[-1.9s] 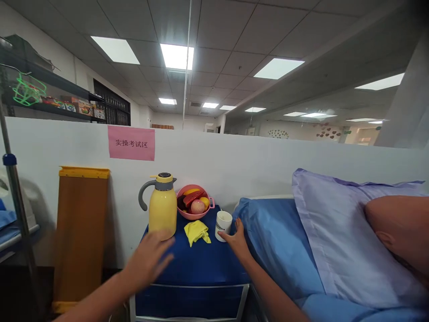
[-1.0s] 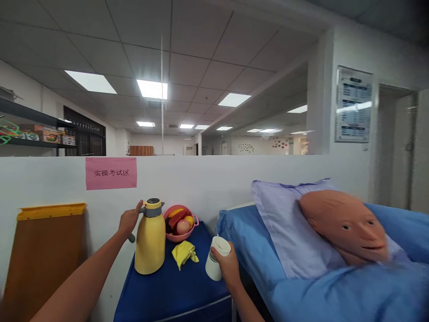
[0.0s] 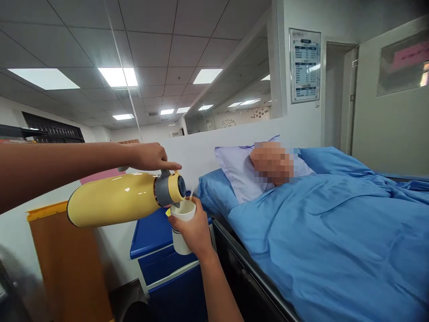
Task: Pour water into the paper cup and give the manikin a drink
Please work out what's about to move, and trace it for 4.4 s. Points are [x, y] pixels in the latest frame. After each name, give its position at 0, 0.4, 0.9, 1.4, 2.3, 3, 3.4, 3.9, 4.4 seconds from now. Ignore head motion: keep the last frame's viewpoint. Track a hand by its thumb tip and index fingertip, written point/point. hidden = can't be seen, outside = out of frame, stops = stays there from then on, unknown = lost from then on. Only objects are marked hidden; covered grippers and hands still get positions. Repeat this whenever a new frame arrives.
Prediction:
yellow thermos jug: [124, 199] [125, 209] [118, 221] [127, 218] hidden [145, 207] [151, 201] [153, 203] [154, 203]
white paper cup with straw: [182, 228] [180, 238] [172, 245] [174, 249] [184, 246] [182, 243] stops
left hand: [181, 167]/[158, 171] [182, 184]/[155, 187] [180, 212]/[157, 202] [184, 210]/[170, 201] unknown
right hand: [171, 217]/[183, 200] [165, 229]/[179, 208] [157, 240]/[170, 218] [159, 238]/[172, 219] [171, 232]/[182, 218] [169, 230]/[181, 216] [175, 224]/[187, 209] stops

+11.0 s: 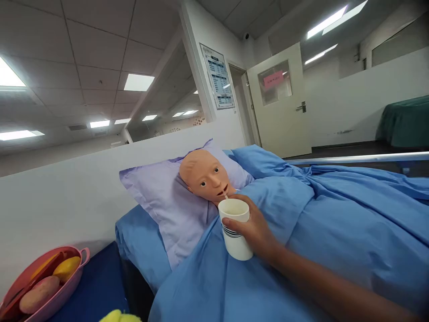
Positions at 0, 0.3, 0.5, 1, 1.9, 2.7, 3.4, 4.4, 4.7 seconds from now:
yellow cloth: hidden hidden [183, 238] [206, 234] [208, 238] stops

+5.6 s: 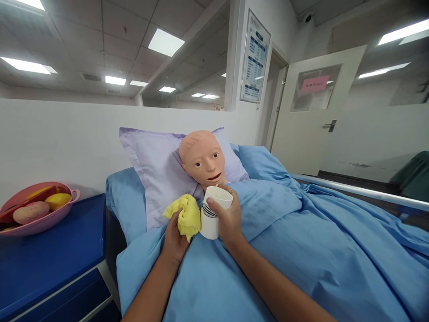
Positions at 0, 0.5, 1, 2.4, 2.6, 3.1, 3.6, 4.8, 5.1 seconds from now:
white paper cup with straw: [214, 213] [223, 204] [249, 192] [247, 193] [248, 193] [246, 193] [245, 194] [231, 217] [230, 217]
yellow cloth: [184, 214] [199, 181] [218, 180] [225, 184] [222, 190] [228, 182] [217, 210] [195, 211] [195, 211]
left hand: [185, 208]/[191, 203] [204, 187]/[193, 171] [234, 191]/[238, 191] [233, 193]/[234, 191] [231, 197]/[235, 193] [231, 189]/[234, 187] [223, 211]/[226, 203] [192, 206]/[192, 204] [192, 206]/[191, 205]
right hand: [208, 197]/[219, 187] [221, 187]/[231, 181] [255, 171]/[262, 173] [252, 172]/[259, 173] [252, 172]/[259, 174] [252, 171]/[259, 174] [250, 172]/[256, 174] [226, 202]/[222, 193] [225, 200]/[223, 192]

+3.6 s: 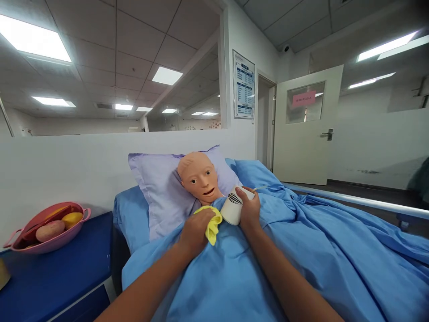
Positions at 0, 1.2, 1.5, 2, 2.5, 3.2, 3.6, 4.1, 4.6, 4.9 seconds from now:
white paper cup with straw: [235, 207] [221, 228] [220, 228] [220, 228] [220, 228] stops
yellow cloth: [210, 222] [193, 225] stops
left hand: [215, 223]/[218, 215] [190, 220]/[190, 218] stops
right hand: [236, 187]/[244, 188] [215, 214]/[214, 206] [214, 213]/[214, 206] [213, 213]/[214, 206] [213, 213]/[214, 207] [211, 213]/[212, 206] [211, 214]/[212, 207] [210, 215]/[212, 206] [210, 215]/[210, 204] [211, 215]/[208, 208]

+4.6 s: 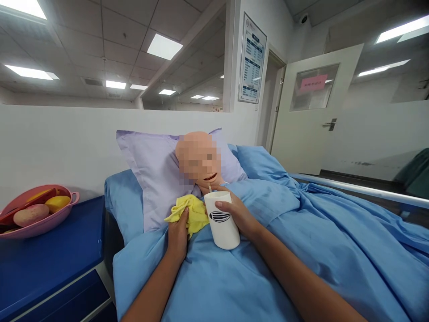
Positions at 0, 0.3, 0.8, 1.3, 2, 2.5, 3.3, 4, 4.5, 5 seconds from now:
white paper cup with straw: [222, 220] [222, 221] [222, 221] [222, 221] [222, 221] [223, 220] [236, 206] stops
yellow cloth: [189, 213] [188, 214] [188, 213] [188, 213] [188, 213] [189, 212] [213, 180] [214, 187] [221, 176] [215, 187]
left hand: [187, 208]/[187, 204] [188, 207]/[187, 205] [188, 207]/[187, 205] [188, 207]/[188, 205] [188, 207]/[187, 205] [188, 207]/[186, 205] [222, 191]/[231, 186] [224, 195]/[229, 194] [228, 184]/[233, 184] [226, 196]/[228, 194]
right hand: [213, 203]/[211, 191] [213, 204]/[209, 195] [213, 205]/[209, 188] [214, 205]/[208, 190] [213, 204]/[210, 189] [217, 203]/[213, 190] [240, 184]/[240, 179] stops

